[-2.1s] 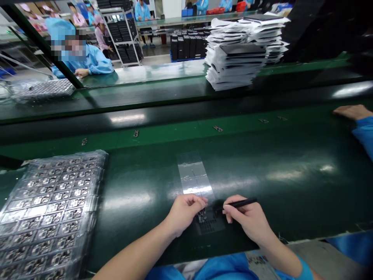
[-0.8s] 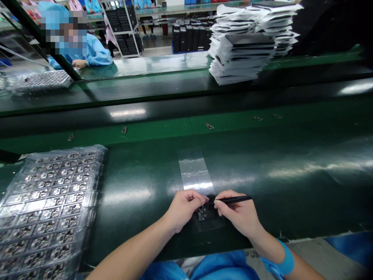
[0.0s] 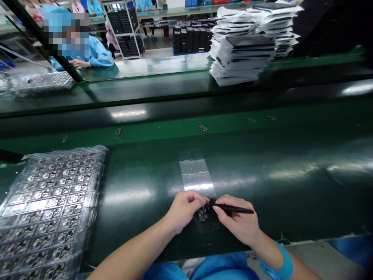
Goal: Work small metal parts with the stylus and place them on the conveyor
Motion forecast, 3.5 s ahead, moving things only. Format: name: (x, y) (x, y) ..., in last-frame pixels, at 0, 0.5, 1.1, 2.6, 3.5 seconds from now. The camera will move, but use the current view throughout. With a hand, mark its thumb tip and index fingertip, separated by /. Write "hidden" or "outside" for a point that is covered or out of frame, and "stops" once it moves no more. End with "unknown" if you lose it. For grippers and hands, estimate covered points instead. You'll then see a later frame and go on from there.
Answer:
black stylus: (233, 208) (241, 209) (219, 205) (223, 208) (208, 199)
small metal part: (203, 213) (203, 211) (204, 210) (209, 206) hidden
left hand: (209, 199)/(207, 205) (210, 197)/(208, 204) (208, 197)/(211, 206) (212, 207)/(210, 207) unknown
right hand: (215, 206)/(214, 209) (227, 204)/(220, 205) (207, 203)/(211, 215) (213, 206)/(218, 218) (209, 202)/(203, 200)

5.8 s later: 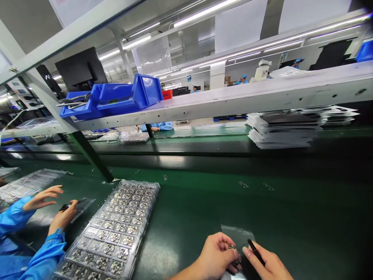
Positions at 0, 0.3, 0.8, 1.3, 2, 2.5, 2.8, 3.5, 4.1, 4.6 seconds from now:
black stylus: (256, 252) (259, 250) (264, 253) (264, 256) (262, 256) (261, 257) (303, 268) outside outside outside
small metal part: (233, 249) (236, 251) (241, 258) (243, 259) (241, 262) (242, 276) outside outside stops
left hand: (244, 252)/(234, 245) (244, 254)/(236, 248) (247, 256)/(245, 254) (247, 258)/(244, 255) (252, 268)/(249, 265) (250, 265)/(247, 274) (253, 268)/(249, 279) outside stops
right hand: (241, 247)/(246, 260) (244, 242)/(240, 252) (245, 248)/(245, 253) (245, 252)/(246, 261) (244, 250)/(247, 262) (243, 250)/(247, 261) (291, 255)/(282, 266) outside stops

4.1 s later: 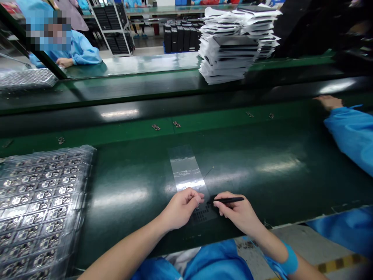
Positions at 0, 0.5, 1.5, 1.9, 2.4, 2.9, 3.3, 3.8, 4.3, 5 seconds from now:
black stylus: (228, 200) (230, 200) (228, 195) (224, 194) (223, 194) (223, 194) (223, 194) (223, 205) (226, 200) (211, 194)
small metal part: (199, 205) (199, 205) (193, 206) (192, 208) (192, 207) (192, 208) (192, 208) (192, 207) (191, 203) (196, 213)
left hand: (201, 198)/(200, 204) (201, 198)/(201, 204) (199, 193)/(199, 198) (198, 194)/(200, 199) (199, 194)/(199, 200) (199, 194)/(199, 200) (199, 194)/(199, 200) (198, 194)/(199, 200) (198, 190)/(199, 197) (201, 205)/(207, 206)
right hand: (215, 203)/(213, 202) (216, 201)/(215, 202) (212, 197)/(211, 201) (208, 195)/(207, 199) (207, 195)/(206, 199) (207, 195)/(206, 199) (208, 195)/(207, 200) (207, 202)/(205, 203) (214, 197)/(210, 201) (204, 206)/(206, 209)

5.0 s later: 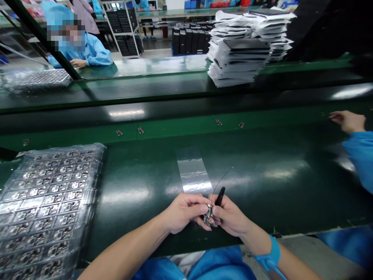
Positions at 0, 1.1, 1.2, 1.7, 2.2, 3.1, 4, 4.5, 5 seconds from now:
black stylus: (220, 198) (226, 197) (226, 195) (216, 203) (213, 204) (214, 183) (214, 193) (212, 192) (210, 192)
small metal part: (208, 215) (206, 206) (206, 205) (156, 133) (119, 133) stops
small metal part: (140, 130) (140, 130) (140, 130) (140, 130) (156, 147) (201, 198) (201, 200) (200, 201) (200, 205)
left hand: (210, 207)/(216, 209) (209, 201)/(213, 197) (209, 200)/(211, 195) (156, 132)/(155, 132) (127, 128)/(123, 127) (202, 193)/(199, 187) (204, 198)/(202, 193) (204, 201)/(203, 194) (206, 203)/(204, 204)
right hand: (214, 209)/(214, 212) (217, 195)/(213, 207) (216, 194)/(213, 206) (206, 199)/(208, 210) (203, 201)/(205, 212) (200, 183)/(202, 189) (201, 192)/(202, 198) stops

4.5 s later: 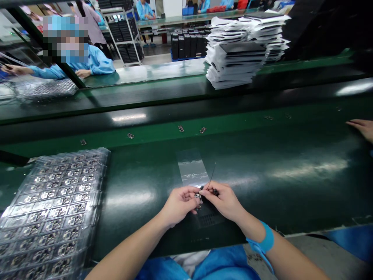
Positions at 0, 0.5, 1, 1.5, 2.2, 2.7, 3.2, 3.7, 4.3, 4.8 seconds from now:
black stylus: (212, 192) (210, 192) (221, 187) (239, 209) (236, 210) (236, 210) (236, 211) (238, 209) (235, 211) (236, 204)
small metal part: (198, 200) (198, 203) (197, 209) (204, 210) (209, 207) (208, 207) (208, 208) (207, 208) (205, 209) (201, 208)
left hand: (204, 201)/(203, 194) (206, 203)/(204, 204) (204, 200)/(201, 205) (210, 205)/(208, 209) (210, 207)/(208, 210) (213, 208)/(209, 211) (212, 207)/(209, 211) (212, 207)/(209, 211) (212, 207)/(209, 210) (208, 199)/(208, 206)
right hand: (200, 190)/(204, 197) (200, 192)/(204, 199) (213, 186)/(213, 194) (226, 211)/(222, 208) (223, 210)/(221, 212) (222, 210)/(221, 213) (223, 211)/(221, 212) (222, 209)/(221, 212) (222, 210)/(220, 212) (218, 204)/(219, 210)

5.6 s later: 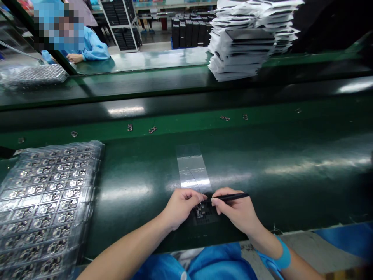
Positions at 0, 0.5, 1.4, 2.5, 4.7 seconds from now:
black stylus: (230, 197) (230, 198) (219, 198) (217, 197) (214, 193)
small metal part: (200, 209) (201, 210) (202, 202) (203, 203) (133, 131)
small metal part: (152, 130) (152, 130) (152, 130) (152, 130) (180, 182)
left hand: (205, 196)/(206, 203) (205, 196)/(205, 203) (206, 196)/(207, 193) (207, 200)/(210, 195) (182, 171)/(180, 168)
right hand: (212, 198)/(213, 203) (212, 199)/(212, 202) (212, 197)/(213, 206) (207, 196)/(210, 208) (202, 190)/(207, 197)

